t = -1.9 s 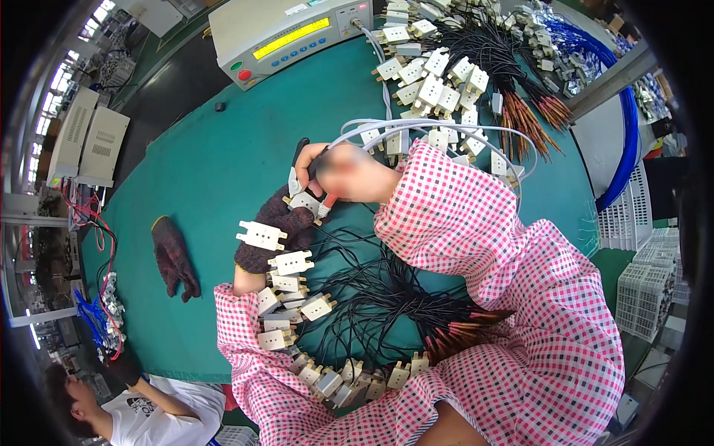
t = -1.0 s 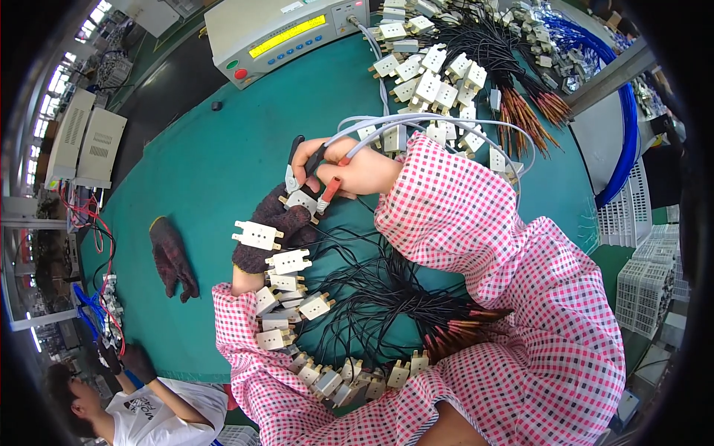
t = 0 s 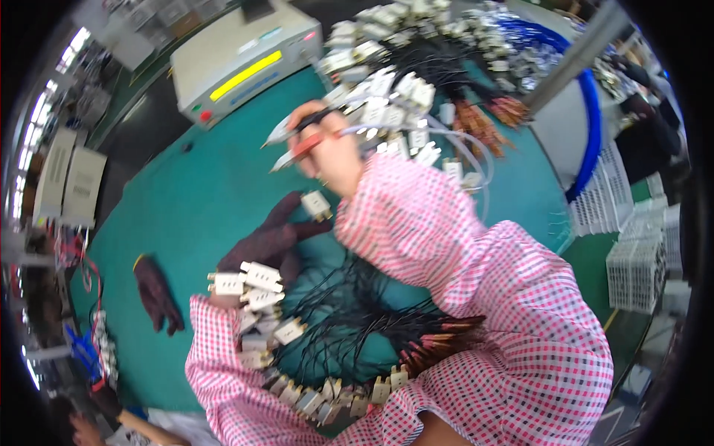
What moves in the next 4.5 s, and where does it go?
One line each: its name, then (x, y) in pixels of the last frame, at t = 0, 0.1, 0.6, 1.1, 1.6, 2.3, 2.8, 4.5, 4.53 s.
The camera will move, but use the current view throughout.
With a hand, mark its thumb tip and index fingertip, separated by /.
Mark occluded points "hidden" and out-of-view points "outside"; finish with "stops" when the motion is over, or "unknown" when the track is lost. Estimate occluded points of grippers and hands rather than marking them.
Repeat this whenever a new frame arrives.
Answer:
red and black test clips with grey leads: (299, 136) (298, 143) (290, 192) (283, 211) (284, 212) (283, 205) (298, 155) (295, 171) (294, 171)
left hand: (286, 231)/(299, 202) (288, 232)/(300, 203) (274, 253)/(284, 246) (276, 245)/(283, 230) (275, 242)/(284, 230) (278, 242)/(285, 227) (257, 218)/(276, 230) (280, 199)/(286, 186) (280, 200)/(286, 186)
right hand: (304, 136)/(289, 126) (300, 146)/(284, 134) (293, 197)/(276, 198) (293, 207)/(274, 209) (295, 209)/(279, 216) (289, 213)/(271, 215) (299, 157)/(281, 154) (300, 166)/(286, 171) (298, 169)/(285, 173)

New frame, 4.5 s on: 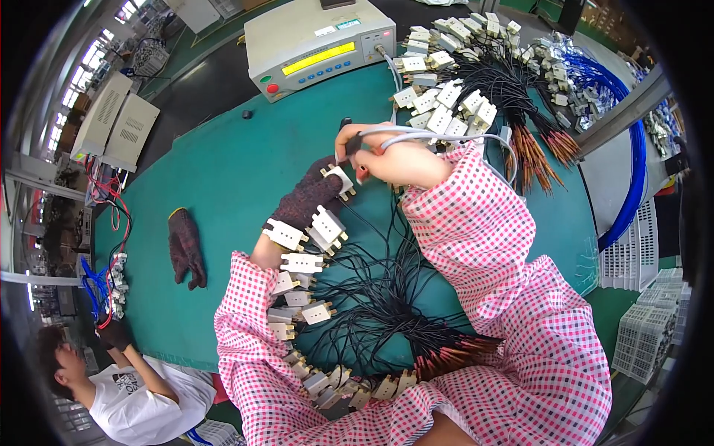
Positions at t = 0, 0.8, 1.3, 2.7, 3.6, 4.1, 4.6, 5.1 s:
red and black test clips with grey leads: (356, 155) (346, 171) (340, 173) (368, 125) (343, 163) (339, 174) (332, 181) (330, 181)
white thermostat with black lead: (339, 181) (333, 191) (327, 193) hidden hidden hidden hidden hidden
left hand: (334, 180)/(342, 169) (330, 191)/(337, 180) (329, 187)/(336, 179) (314, 222)/(308, 243) (311, 196)/(318, 186) (311, 204)/(320, 189) stops
right hand: (360, 154)/(347, 156) (351, 173)/(331, 176) (349, 172)/(331, 177) (371, 125)/(354, 118) (348, 163)/(334, 161) (346, 181)/(325, 174) (338, 186)/(320, 183) (336, 185)/(318, 186)

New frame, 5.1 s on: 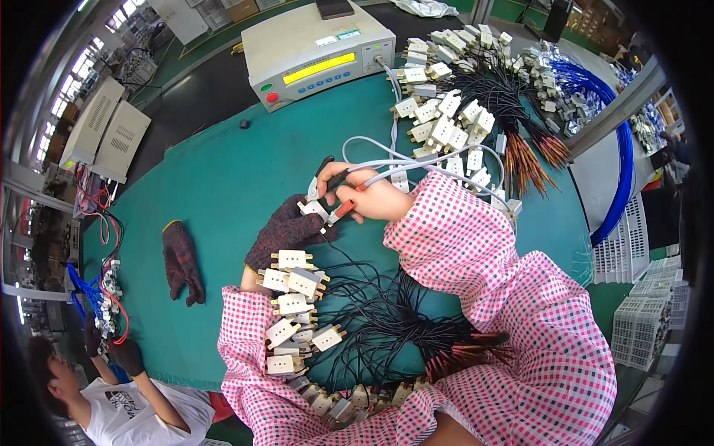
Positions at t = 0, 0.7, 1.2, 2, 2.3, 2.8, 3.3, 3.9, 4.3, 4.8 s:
red and black test clips with grey leads: (335, 192) (388, 124) (400, 103) (341, 184) (337, 193) (337, 195) (334, 196) (474, 85) (413, 105) (349, 189)
white thermostat with black lead: hidden hidden hidden (316, 210) (321, 213) (322, 211) (321, 213) (404, 202) hidden hidden
white thermostat with black lead: hidden hidden hidden hidden hidden hidden hidden hidden (387, 193) (320, 226)
left hand: (321, 215)/(324, 198) (254, 192)/(287, 226) (376, 204)/(386, 170) (321, 227)/(321, 196) (318, 225)/(320, 195) (320, 224)/(323, 196) (317, 225)/(321, 194) (326, 216)/(319, 204) (398, 211)/(389, 167) (324, 235)/(327, 207)
right hand: (341, 195)/(323, 196) (385, 125)/(372, 109) (405, 101)/(389, 88) (349, 189)/(331, 186) (346, 194)/(329, 195) (345, 198)/(327, 200) (340, 201)/(326, 201) (466, 88)/(467, 65) (411, 101)/(398, 86) (354, 195)/(336, 187)

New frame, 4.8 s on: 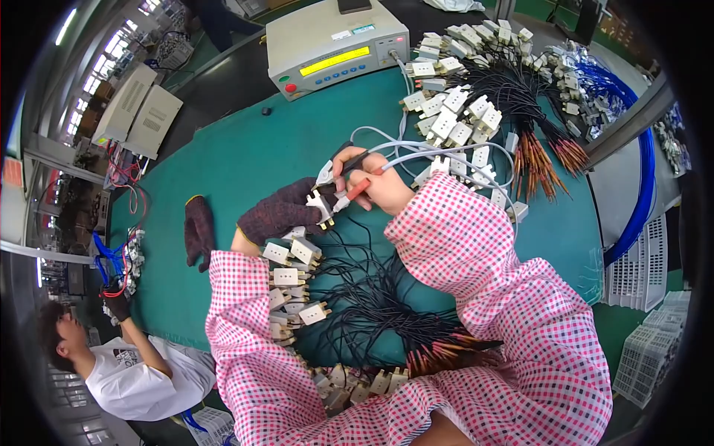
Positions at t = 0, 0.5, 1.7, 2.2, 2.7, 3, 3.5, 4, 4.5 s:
red and black test clips with grey leads: (349, 176) (340, 197) (528, 100) (591, 112) (465, 82) (350, 167) (336, 186) (337, 184) (340, 174)
white thermostat with black lead: (320, 209) (318, 211) (342, 186) (442, 176) (446, 169) hidden hidden hidden hidden
white thermostat with black lead: hidden hidden hidden (340, 183) (344, 172) (319, 189) stops
left hand: (323, 217)/(331, 192) (321, 218)/(328, 197) (319, 215)/(318, 206) (426, 195)/(428, 161) (357, 192)/(355, 161) (319, 197)/(328, 170) (318, 201)/(324, 174) (320, 201)/(325, 174) (318, 200)/(324, 180)
right hand: (354, 182)/(337, 174) (346, 199)/(330, 197) (534, 115)/(535, 90) (605, 119)/(615, 90) (465, 89)/(452, 59) (355, 169)/(337, 157) (346, 187)/(328, 184) (342, 184)/(325, 180) (343, 178)/(327, 167)

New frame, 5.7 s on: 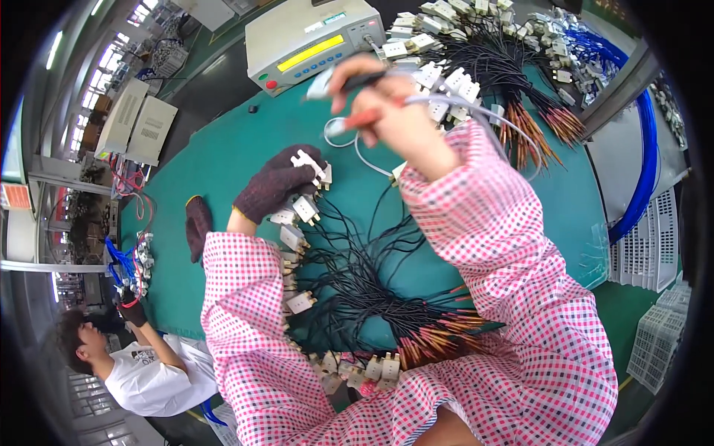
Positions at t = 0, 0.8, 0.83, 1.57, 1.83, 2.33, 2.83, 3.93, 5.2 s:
red and black test clips with grey leads: (351, 100) (323, 154) (323, 154) (322, 168) (321, 164) (321, 168) (527, 65) (311, 163) (307, 191)
white thermostat with black lead: (309, 166) (276, 170) (278, 171) (280, 168) (280, 171) (280, 174) (383, 160) hidden hidden
left hand: (315, 168)/(319, 156) (310, 182)/(315, 159) (311, 182)/(316, 159) (312, 181)/(317, 160) (313, 183)/(317, 160) (313, 190)/(318, 161) (285, 198)/(284, 186) (285, 195)/(302, 165) (296, 202)/(289, 182)
right hand: (356, 108)/(334, 90) (329, 157)/(311, 156) (329, 157)/(311, 155) (331, 168)/(310, 167) (328, 167)/(307, 166) (326, 175)/(306, 170) (526, 40)/(530, 9) (316, 160)/(299, 151) (314, 193)/(298, 189)

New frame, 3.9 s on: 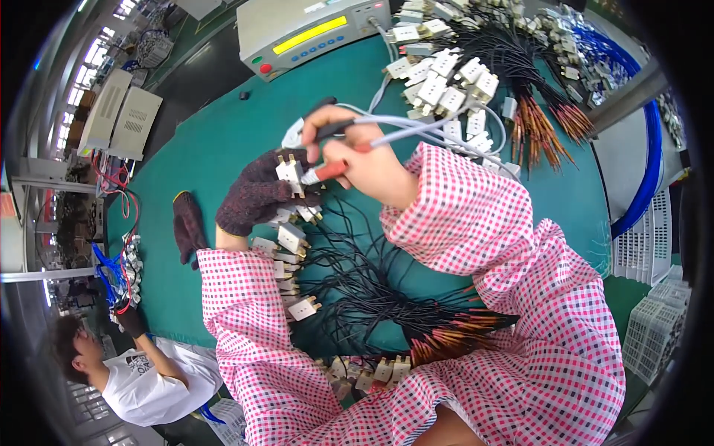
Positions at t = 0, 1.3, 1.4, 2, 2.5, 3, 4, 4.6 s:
red and black test clips with grey leads: (321, 151) (313, 183) (312, 180) hidden hidden hidden (345, 118) (316, 175)
left hand: (288, 188)/(305, 153) (298, 194)/(288, 171) (300, 194)/(290, 169) (356, 204)/(369, 188) (378, 179)/(392, 151) (405, 149)/(401, 136) (288, 182)/(298, 175) (296, 180)/(301, 167)
right hand: (326, 148)/(307, 137) (320, 185)/(302, 181) (319, 182)/(301, 179) (656, 148)/(653, 134) unknown

